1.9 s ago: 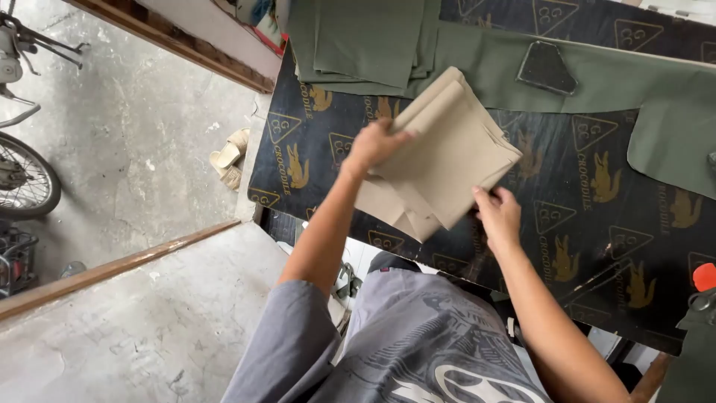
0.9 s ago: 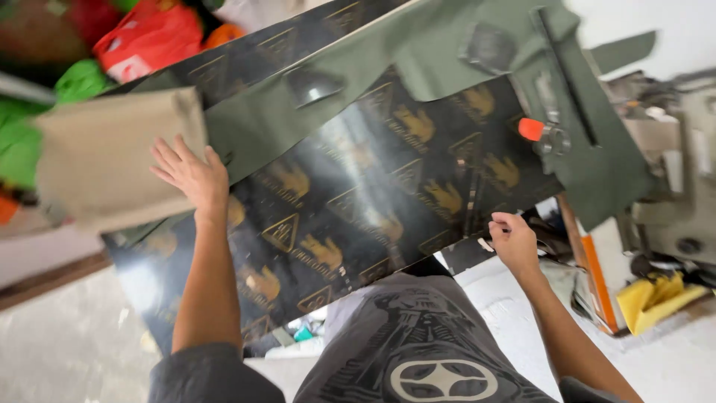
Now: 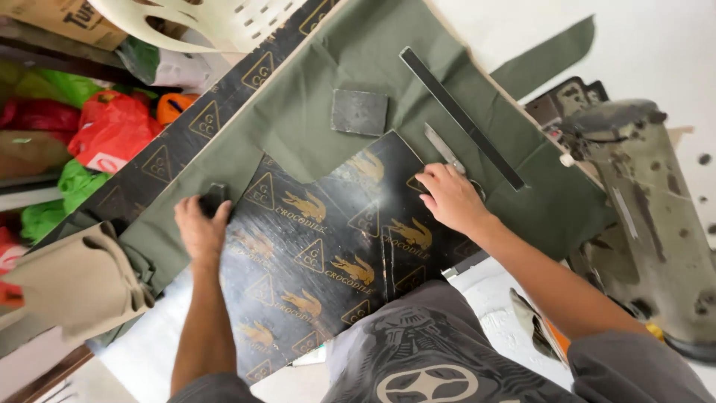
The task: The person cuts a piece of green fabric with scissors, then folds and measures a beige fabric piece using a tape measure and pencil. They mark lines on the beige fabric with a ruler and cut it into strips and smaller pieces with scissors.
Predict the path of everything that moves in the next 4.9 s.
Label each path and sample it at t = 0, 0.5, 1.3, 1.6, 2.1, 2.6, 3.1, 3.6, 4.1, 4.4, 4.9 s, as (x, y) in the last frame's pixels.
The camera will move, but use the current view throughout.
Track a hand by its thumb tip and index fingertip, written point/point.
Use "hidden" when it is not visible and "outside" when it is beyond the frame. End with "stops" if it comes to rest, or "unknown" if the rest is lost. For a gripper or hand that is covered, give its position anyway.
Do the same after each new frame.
black angular fabric weight: (214, 198) (480, 33) (475, 38) stops
orange tailor's chalk: (457, 146) (502, 82) stops
metal scissors: (447, 154) (447, 154) (445, 170) (439, 175) (439, 166) (333, 235) (258, 174) (250, 168) (241, 152) (245, 172) (347, 177)
long green fabric strip: hidden hidden hidden hidden hidden hidden hidden hidden hidden (185, 210) (199, 250)
left hand: (230, 204)/(199, 196) (476, 55)/(464, 23) (235, 148)/(212, 132) (230, 154)/(210, 136) (229, 152)/(210, 135) (226, 156)/(209, 138) (224, 158)/(207, 139) (218, 161)/(199, 141) (227, 161)/(207, 142) (253, 180)/(214, 155) (239, 248)/(260, 255)
right hand: (424, 196)/(420, 181) (495, 92)/(506, 70) (456, 204)/(448, 173) (413, 211)/(442, 186) (416, 195)/(443, 170) (331, 253)/(334, 268) (241, 197)/(261, 197) (237, 195)/(257, 196) (227, 177)/(253, 181) (238, 200)/(267, 208) (348, 211)/(377, 213)

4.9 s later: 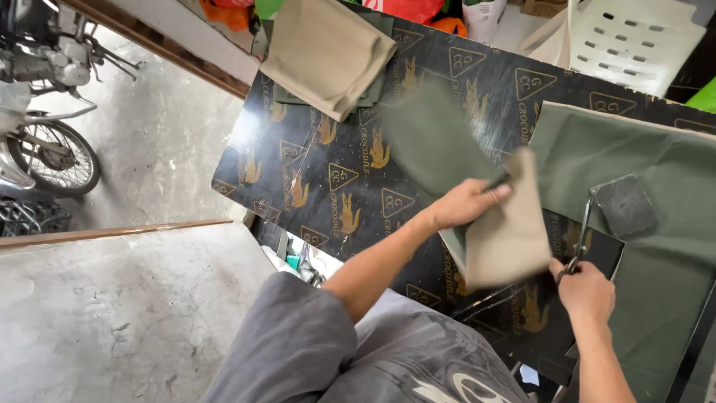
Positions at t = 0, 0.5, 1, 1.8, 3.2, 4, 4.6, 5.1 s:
metal scissors: (581, 241) (563, 264) (555, 272) (674, 328) (682, 344) stops
large L-shaped green and beige fabric: (669, 201) (669, 201) (669, 201) (669, 201) (669, 201) (669, 201) (629, 229) (552, 211)
long green fabric strip: (434, 146) (295, 170) hidden hidden outside outside stops
long beige fabric strip: (506, 229) (440, 181) (421, 174) (431, 182) outside (429, 215) stops
left hand: (508, 190)/(490, 207) (308, 175)/(310, 174) (370, 167)/(365, 145) (422, 170)/(422, 163) outside (514, 174)/(526, 154) (569, 136)/(553, 127) (456, 100)/(449, 101)
right hand: (553, 259)/(566, 285) (532, 279)/(570, 279) (513, 283)/(533, 285) (621, 338)/(654, 331) outside (616, 226)/(646, 191) outside (598, 396)/outside

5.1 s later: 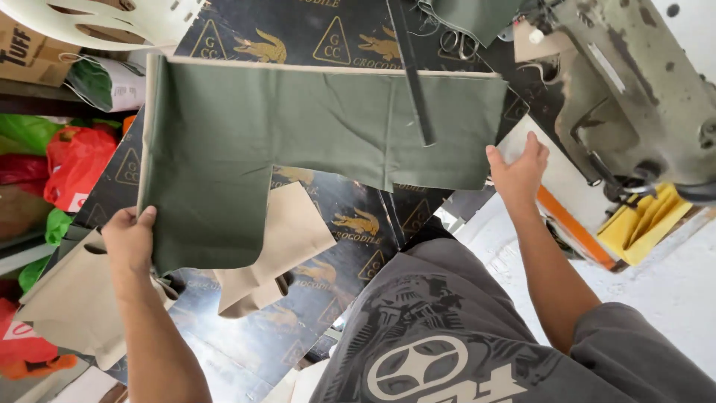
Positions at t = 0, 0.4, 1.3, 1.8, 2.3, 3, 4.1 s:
large L-shaped green and beige fabric: (302, 129) (296, 131) (328, 147) (312, 162) (351, 150) (363, 129) (313, 120)
left hand: (150, 208)/(151, 213) (227, 191)/(211, 183) (306, 139)/(281, 124) (187, 246)/(174, 259) (205, 125)/(205, 113) (195, 97)/(197, 103) (348, 168)/(352, 176)
right hand: (490, 146)/(526, 131) (467, 167)/(487, 167) (475, 189)/(482, 186) (492, 197)/(502, 194) (490, 203)/(499, 190) (495, 193)/(501, 193) (369, 164)/(372, 166)

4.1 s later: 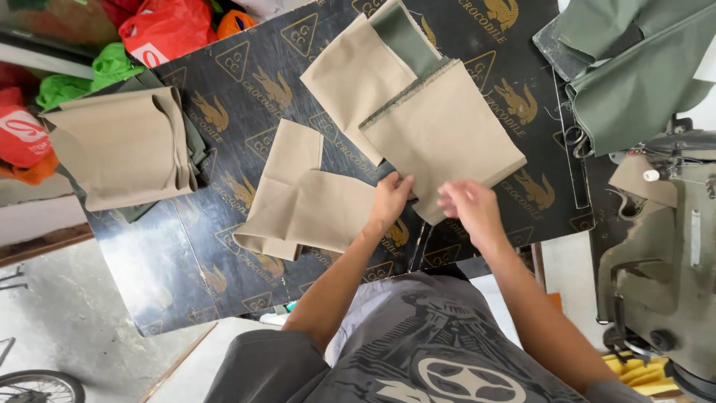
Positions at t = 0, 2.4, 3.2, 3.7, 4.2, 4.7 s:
long beige fabric strip: (296, 201) (296, 201) (326, 183) (374, 207) (355, 232) (320, 230)
left hand: (416, 176)/(413, 185) (219, 280)/(230, 270) (312, 238)/(285, 212) (317, 214)/(300, 201) (169, 320)/(171, 325) (298, 307)/(294, 293)
right hand: (450, 185)/(447, 188) outside (381, 243)/(369, 222) (426, 234)/(405, 241) (501, 212)/(494, 202) (453, 230)/(448, 219)

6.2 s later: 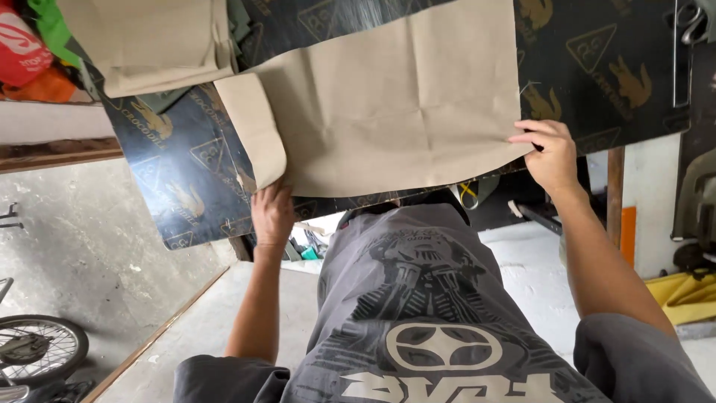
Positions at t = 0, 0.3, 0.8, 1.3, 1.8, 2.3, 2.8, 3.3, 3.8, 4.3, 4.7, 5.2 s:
long beige fabric strip: (386, 112) (383, 106) (389, 109) (430, 117) (423, 109) (416, 99) (410, 98) (408, 97) (416, 96) (412, 91) (398, 96) (395, 93)
left hand: (286, 194)/(289, 190) (258, 186)/(261, 190) (275, 205)/(274, 190) (303, 203)/(299, 209) (276, 190)/(279, 196) (263, 166)/(264, 165) (258, 175)/(256, 157) (256, 169)/(251, 151) (433, 131)/(428, 103) (299, 146)/(289, 141) (294, 143)/(289, 145) (291, 139)/(287, 139)
right hand: (529, 141)/(513, 137) (536, 127)/(527, 125) (530, 118)/(530, 110) (595, 111)/(597, 109) (608, 95)/(608, 93) (580, 84)/(597, 57) (566, 72)/(576, 73) (564, 66)/(576, 64) (472, 126)/(476, 94) (533, 82)/(529, 47) (521, 72)/(522, 38) (516, 57)/(520, 41)

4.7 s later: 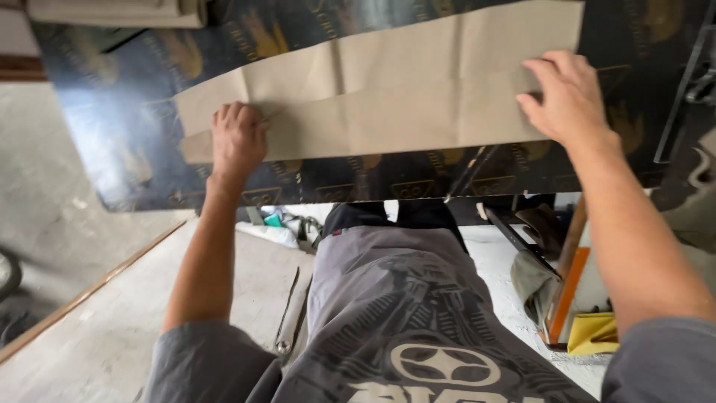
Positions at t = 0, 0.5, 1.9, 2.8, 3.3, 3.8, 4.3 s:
left hand: (261, 125)/(255, 126) (259, 120)/(254, 119) (386, 154)/(380, 111) (283, 154)/(267, 120) (312, 147)/(301, 117) (312, 140)/(292, 111) (419, 198)/(433, 177)
right hand: (518, 100)/(529, 63) (517, 82)/(526, 66) (473, 131)/(491, 94) (373, 151)/(369, 120) (448, 148)/(459, 112) (568, 148)/(600, 121) (561, 304)/(568, 298)

